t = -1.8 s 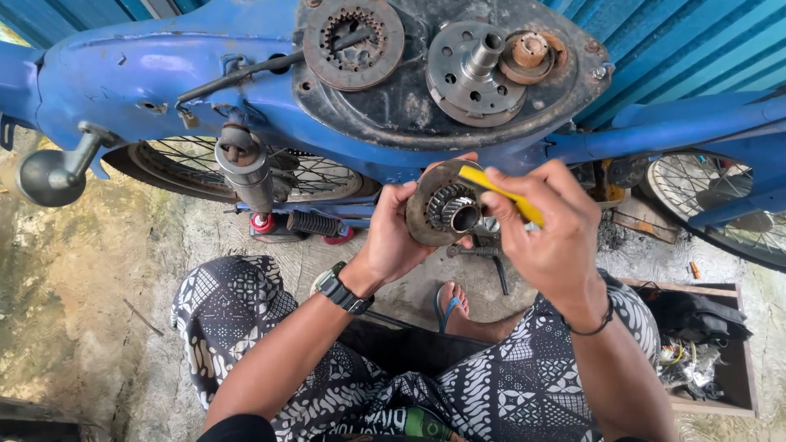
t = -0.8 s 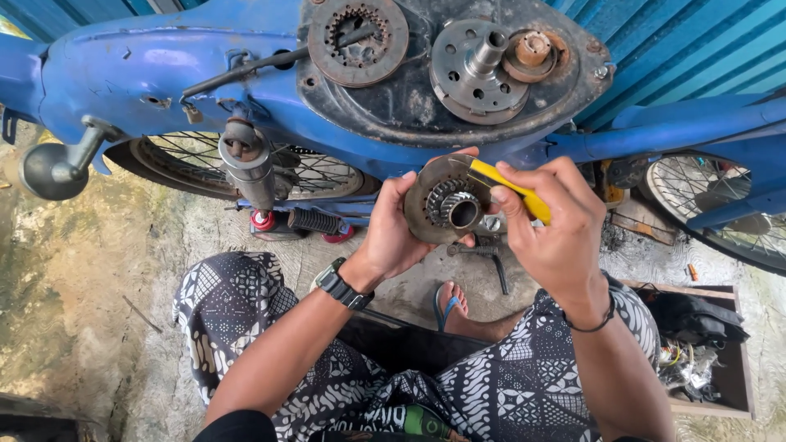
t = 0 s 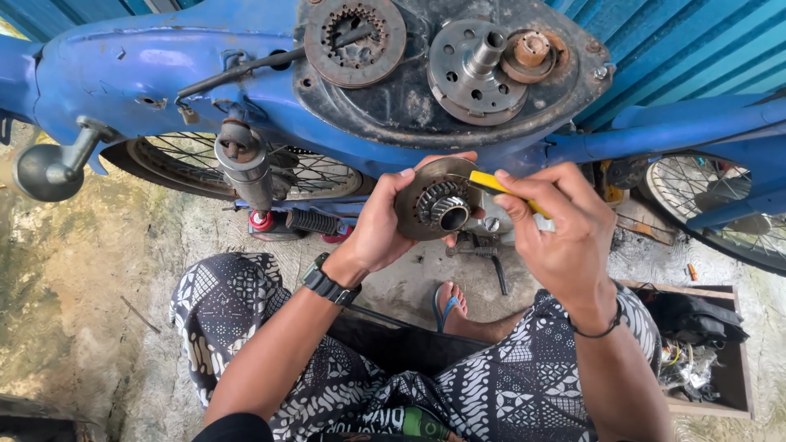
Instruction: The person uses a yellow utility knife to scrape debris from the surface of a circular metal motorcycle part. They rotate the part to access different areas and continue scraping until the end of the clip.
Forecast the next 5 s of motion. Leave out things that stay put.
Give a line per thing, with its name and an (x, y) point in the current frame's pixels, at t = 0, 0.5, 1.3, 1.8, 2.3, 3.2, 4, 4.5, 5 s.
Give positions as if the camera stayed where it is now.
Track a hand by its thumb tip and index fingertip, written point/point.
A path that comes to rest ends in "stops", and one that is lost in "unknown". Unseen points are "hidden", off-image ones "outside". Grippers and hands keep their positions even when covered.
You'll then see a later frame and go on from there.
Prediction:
round metal clutch plate with gear hub: (440, 199) (439, 202) (462, 167) (416, 186) (413, 184) (431, 116) (432, 138) stops
yellow utility knife: (516, 194) (522, 186) (529, 200) (511, 211) (516, 214) (503, 179) (513, 190) (504, 193) (503, 193)
left hand: (414, 176)/(473, 154) (409, 176)/(467, 165) (420, 188)/(457, 162) (348, 162)/(437, 129) (364, 153)/(432, 120) (345, 113)/(432, 40) (374, 114)/(445, 69) (368, 121)/(436, 76) (369, 122)/(435, 76)
right hand: (499, 194)/(497, 179) (511, 179)/(508, 165) (508, 183)/(511, 191) (486, 217)/(493, 208) (498, 212)/(495, 193) (485, 138)/(474, 148) (478, 171)/(493, 179) (471, 168)/(486, 179) (471, 168)/(487, 181)

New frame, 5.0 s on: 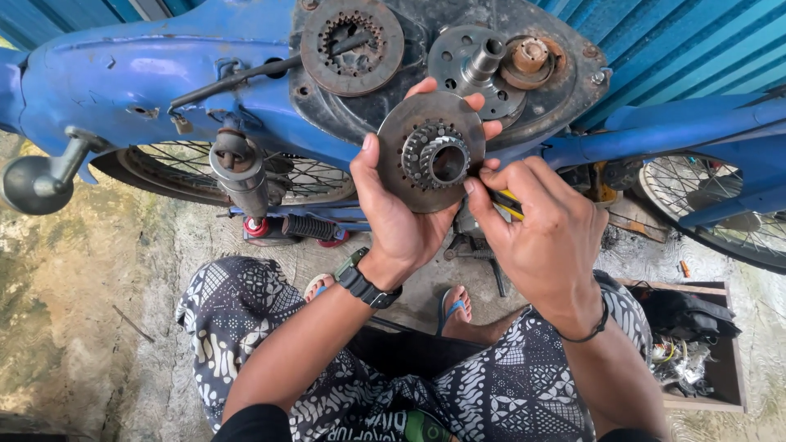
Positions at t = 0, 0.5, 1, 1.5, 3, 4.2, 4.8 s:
yellow utility knife: (507, 203) (503, 212) (507, 210) (523, 189) (485, 206) (489, 208) (485, 213)
left hand: (372, 135)/(437, 86) (373, 135)/(441, 88) (373, 136)/(440, 90) (381, 116)/(438, 69) (387, 114)/(442, 82) (390, 113)/(446, 86) (390, 117)/(447, 88)
right hand: (474, 178)/(491, 191) (467, 185)/(486, 198) (469, 183)/(489, 198) (501, 191)/(508, 176) (461, 191)/(472, 192) (465, 197)/(475, 192) (460, 200)/(467, 199)

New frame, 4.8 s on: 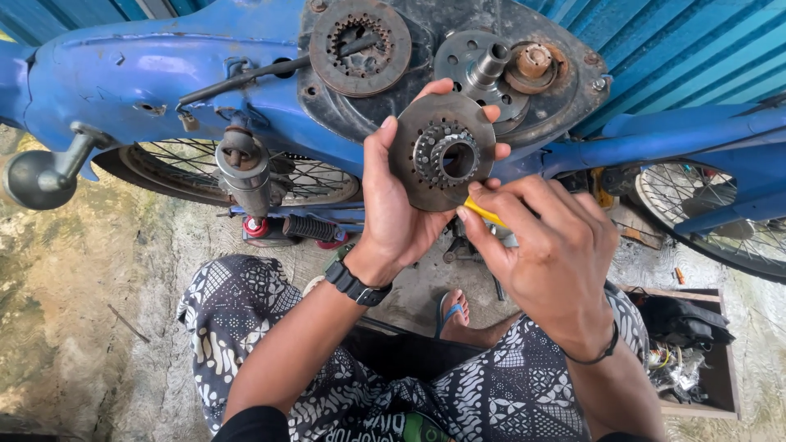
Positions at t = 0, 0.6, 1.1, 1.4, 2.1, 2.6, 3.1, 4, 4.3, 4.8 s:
yellow utility knife: (488, 214) (487, 213) (489, 212) (487, 215) (485, 218) (482, 226) (483, 228) (489, 226) (485, 230) (491, 225)
left hand: (397, 117)/(453, 91) (397, 118)/(450, 91) (395, 118)/(449, 92) (394, 118)/(449, 93) (391, 120)/(447, 93) (390, 120)/(445, 95) (384, 128)/(437, 99) (379, 135)/(430, 100) stops
right hand: (464, 200)/(471, 199) (465, 200)/(475, 196) (466, 199)/(476, 196) (465, 203)/(474, 199) (459, 206)/(473, 200) (452, 216)/(470, 204) (458, 219)/(477, 214) (457, 218)/(483, 209) (461, 217)/(479, 212) (467, 212)/(487, 208)

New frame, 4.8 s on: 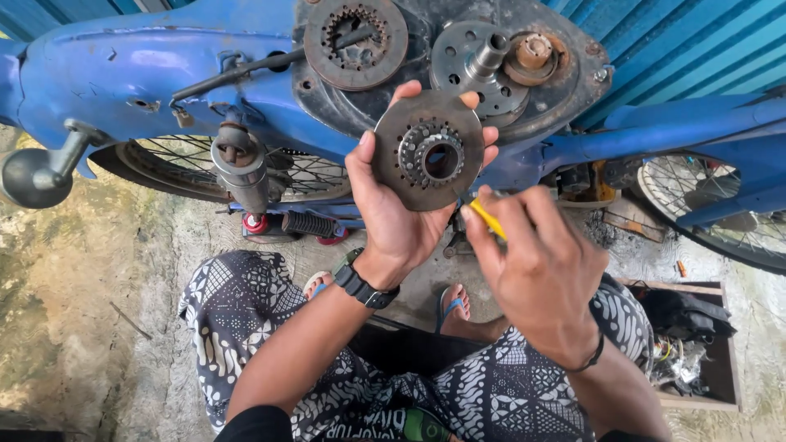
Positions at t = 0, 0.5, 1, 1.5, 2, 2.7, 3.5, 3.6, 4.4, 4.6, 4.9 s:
yellow utility knife: (489, 220) (486, 225) (483, 228) (478, 229) (495, 217) (501, 199) (507, 198) (495, 209) (496, 210) (487, 216) (502, 208)
right hand: (464, 207)/(485, 203) (461, 217)/(487, 216) (463, 214)/(480, 213) (458, 217)/(474, 212) (466, 210)/(489, 203) (468, 191)/(492, 196) (472, 186)/(505, 197) (464, 193)/(498, 206) (462, 199)/(493, 208) (457, 205)/(487, 217) (468, 199)/(500, 208)

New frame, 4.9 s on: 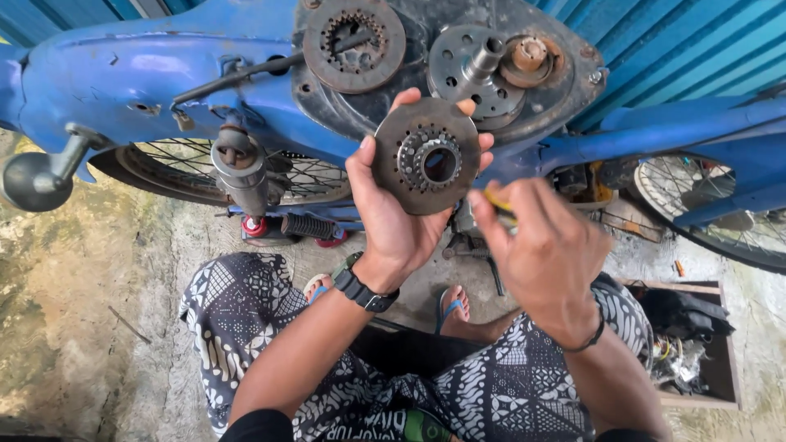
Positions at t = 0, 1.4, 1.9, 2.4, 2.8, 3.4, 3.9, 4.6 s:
round metal clutch plate with gear hub: (426, 156) (428, 157) (429, 159) (425, 158) (436, 181) (451, 223) (426, 206) (448, 201)
yellow utility knife: (500, 206) (469, 219) (470, 221) (544, 204) (532, 201) (529, 219) (644, 222) (666, 300)
left hand: (372, 136)/(422, 102) (374, 141)/(423, 106) (373, 143)/(424, 108) (369, 137)/(422, 100) (385, 156)/(457, 126) (420, 187)/(476, 190) (388, 177)/(460, 172) (408, 172)/(478, 155)
right hand: (467, 197)/(498, 206) (438, 209)/(472, 222) (435, 212)/(471, 222) (508, 189)/(516, 188) (504, 195)/(513, 177) (499, 215)/(503, 195) (595, 223)/(604, 213) (642, 290)/(642, 307)

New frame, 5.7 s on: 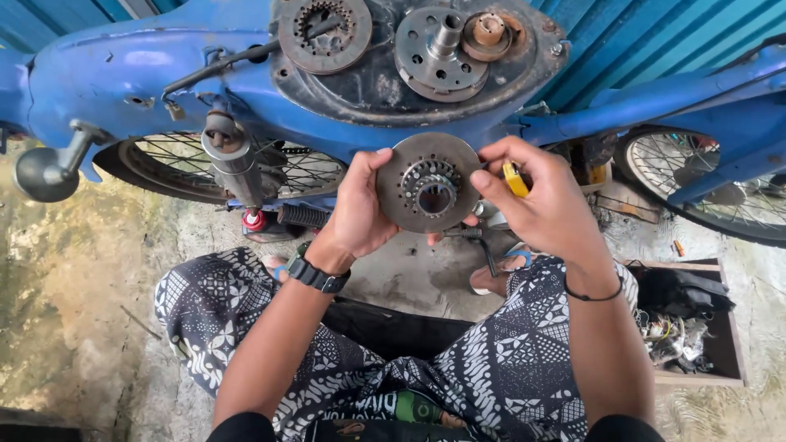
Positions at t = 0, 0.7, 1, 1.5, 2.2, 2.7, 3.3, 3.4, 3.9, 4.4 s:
round metal clutch plate with gear hub: (429, 183) (374, 163) (382, 161) (378, 174) (397, 165) (394, 150) (396, 147) (395, 144) (397, 152) (399, 153)
yellow utility knife: (516, 180) (444, 210) (448, 218) (492, 210) (476, 196) (460, 183) (451, 194) (461, 176) (461, 185) (463, 185)
left hand: (392, 143)/(443, 147) (316, 153)/(374, 107) (316, 197)/(391, 136) (312, 162)/(375, 112) (350, 141)/(415, 110) (353, 121)/(414, 100) (356, 116)/(415, 97) (353, 114)/(412, 93) (357, 122)/(416, 103) (358, 123)/(419, 102)
right hand: (473, 177)/(478, 164) (420, 180)/(415, 191) (427, 183)/(418, 199) (464, 207)/(471, 204) (453, 200)/(468, 193) (445, 186)/(457, 180) (433, 196)/(445, 190) (448, 175)/(459, 175) (446, 184)/(461, 185) (448, 183)/(459, 182)

